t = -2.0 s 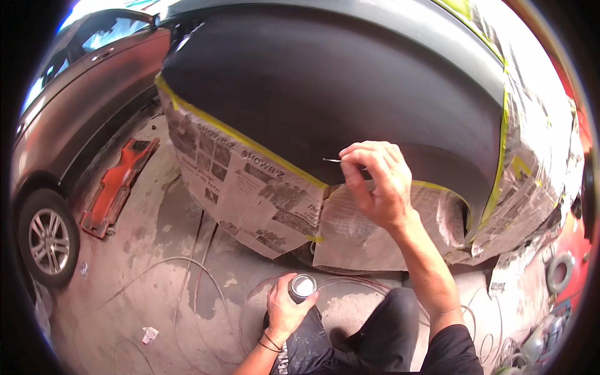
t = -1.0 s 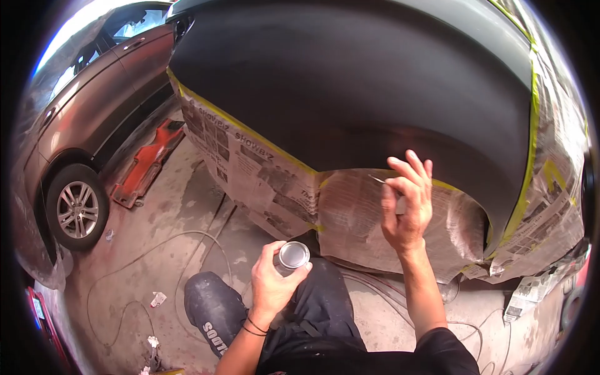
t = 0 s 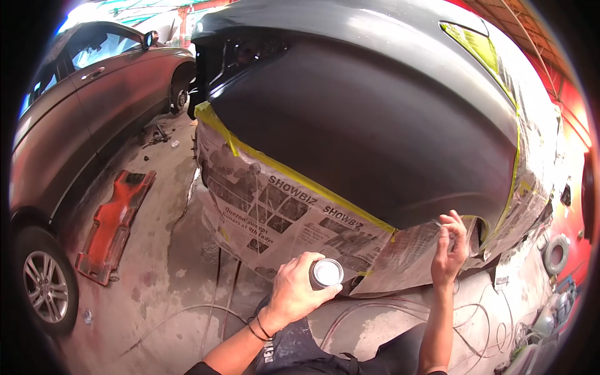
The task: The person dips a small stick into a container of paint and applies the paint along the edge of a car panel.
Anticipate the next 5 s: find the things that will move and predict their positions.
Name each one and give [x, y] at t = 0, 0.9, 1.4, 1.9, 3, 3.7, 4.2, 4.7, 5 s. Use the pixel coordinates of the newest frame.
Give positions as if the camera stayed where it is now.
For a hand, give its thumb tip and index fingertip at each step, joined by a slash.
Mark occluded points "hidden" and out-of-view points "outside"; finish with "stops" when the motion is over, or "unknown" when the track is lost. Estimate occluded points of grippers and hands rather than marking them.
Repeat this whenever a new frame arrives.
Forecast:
small open paint can: [326, 275] [333, 273] [328, 272] [328, 298] [328, 309] [325, 308] [322, 306] stops
thin touch-up stick: [442, 227] [348, 269] [351, 271] [435, 131] [422, 95] [412, 66] stops
left hand: [338, 288]/[322, 258] [340, 284]/[330, 256] [339, 285]/[325, 256] [340, 309]/[324, 282] [339, 320]/[325, 294] [336, 320]/[321, 292] [334, 319]/[318, 291] [331, 318]/[316, 291] [329, 319]/[314, 292]
right hand: [443, 230]/[442, 227] [355, 269]/[359, 264] [356, 270]/[361, 265] [440, 136]/[441, 136] [426, 95]/[428, 96] [411, 62]/[414, 64] stops

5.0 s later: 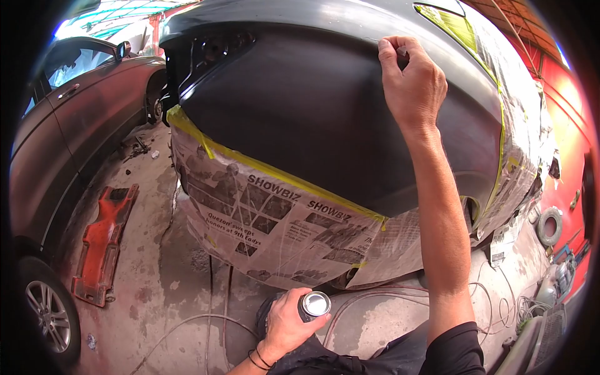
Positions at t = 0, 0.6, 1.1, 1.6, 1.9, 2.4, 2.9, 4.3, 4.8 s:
thin touch-up stick: [384, 46] [409, 88] [399, 82] [408, 84] [345, 331] [338, 345] hidden [417, 100] [425, 107]
left hand: [327, 317]/[308, 291] [329, 319]/[312, 294] [332, 319]/[315, 294] [330, 318]/[313, 294] [322, 316]/[305, 293] [328, 321]/[311, 298] [339, 315]/[321, 294] [330, 313]/[312, 292] [329, 312]/[312, 290]
right hand: [384, 42]/[388, 44] [410, 88]/[413, 86] [401, 83]/[403, 83] [413, 87]/[410, 90] [340, 328]/[335, 330] [346, 344]/[334, 344] [317, 374]/[319, 369] [420, 100]/[421, 103] [428, 110]/[427, 111]

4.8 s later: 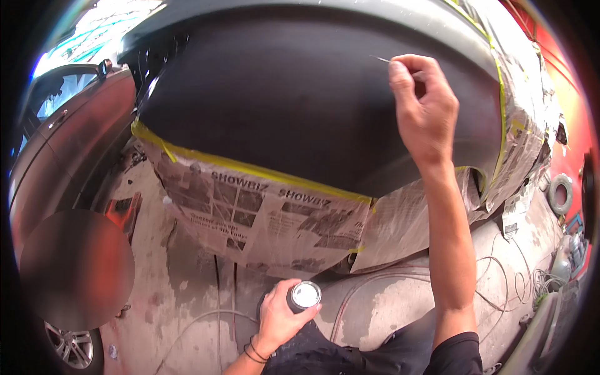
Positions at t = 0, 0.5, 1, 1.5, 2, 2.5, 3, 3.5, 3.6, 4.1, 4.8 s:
small open paint can: [305, 296] [311, 274] [309, 272] [293, 272] [307, 309] [302, 317] [303, 315] [301, 320] stops
thin touch-up stick: [391, 63] [323, 265] [324, 258] [341, 165] [353, 50] [348, 47] [351, 47] [292, 42] [285, 37] stops
left hand: [318, 306]/[298, 283] [321, 286]/[304, 258] [319, 283]/[301, 255] [308, 284]/[286, 257] [320, 317]/[301, 296] [315, 324]/[297, 305] [314, 323]/[296, 303] [312, 327]/[294, 308] [312, 326]/[295, 309] stops
right hand: [394, 66]/[396, 68] [330, 263]/[334, 257] [332, 258]/[336, 253] [333, 199]/[338, 195] [352, 51]/[357, 56] [349, 47]/[355, 53] [351, 48]/[357, 54] [295, 42]/[303, 44] [286, 37]/[295, 40] stops

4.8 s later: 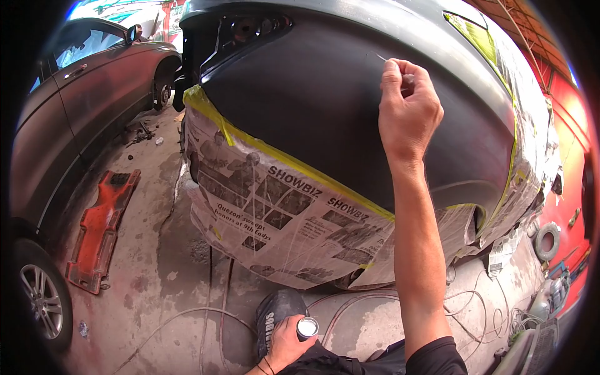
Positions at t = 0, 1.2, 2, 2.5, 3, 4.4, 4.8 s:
small open paint can: [307, 328] [311, 284] [316, 331] [316, 331] [315, 330] [313, 330] [313, 325]
thin touch-up stick: [388, 62] [332, 274] [386, 78] [394, 61] [389, 61] [392, 57] [414, 91]
left hand: [316, 336]/[303, 317] [320, 295]/[306, 269] [325, 338]/[312, 320] [325, 338]/[312, 320] [324, 337]/[312, 318] [323, 337]/[309, 318] [322, 332]/[308, 313]
right hand: [391, 65]/[391, 69] [335, 274]/[342, 270] [388, 78]/[388, 84] [394, 61]/[392, 68] [391, 62]/[390, 69] [394, 58]/[394, 65] [417, 94]/[410, 97]

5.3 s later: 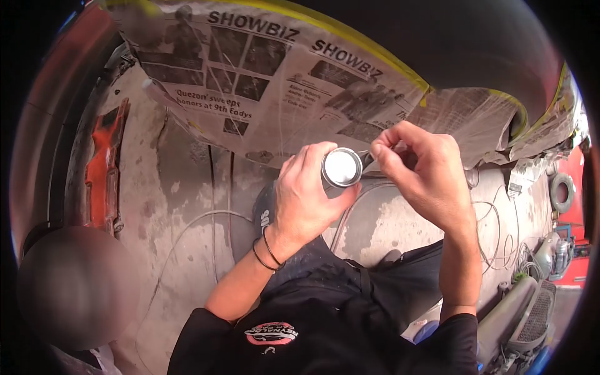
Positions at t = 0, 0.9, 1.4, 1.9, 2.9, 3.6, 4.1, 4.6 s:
small open paint can: [341, 170] [333, 185] [329, 220] [325, 219] [323, 218] [322, 218] [322, 218] [330, 221]
thin touch-up stick: [371, 153] [429, 77] hidden hidden hidden hidden hidden [403, 102]
left hand: [351, 185]/[335, 147] [348, 198]/[327, 167] [338, 229]/[323, 205] [335, 230]/[321, 205] [332, 228]/[318, 204] [331, 228]/[317, 203] [332, 229]/[317, 204] [338, 234]/[328, 207]
right hand: [382, 147]/[385, 148] [429, 82]/[429, 87] unknown

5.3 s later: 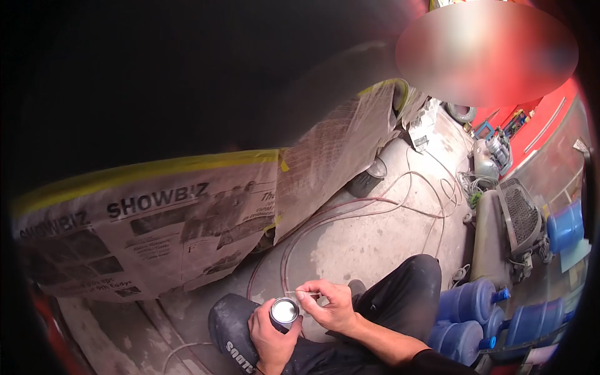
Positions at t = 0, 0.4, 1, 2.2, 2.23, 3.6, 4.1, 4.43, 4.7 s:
small open paint can: [283, 314] [268, 310] [297, 298] [207, 309] [207, 310] [268, 329] [266, 328] [264, 329] hidden
thin touch-up stick: [302, 292] [300, 296] [347, 247] [218, 307] [218, 306] hidden hidden hidden hidden
left hand: [298, 319]/[273, 302] [287, 311]/[260, 299] [314, 301]/[286, 285] [227, 313]/[182, 295] [227, 314]/[181, 295] [283, 332]/[256, 319] stops
right hand: [298, 296]/[300, 290] [293, 299]/[294, 290] [348, 249]/[347, 245] [220, 306]/[225, 295] [221, 305]/[226, 295] unknown

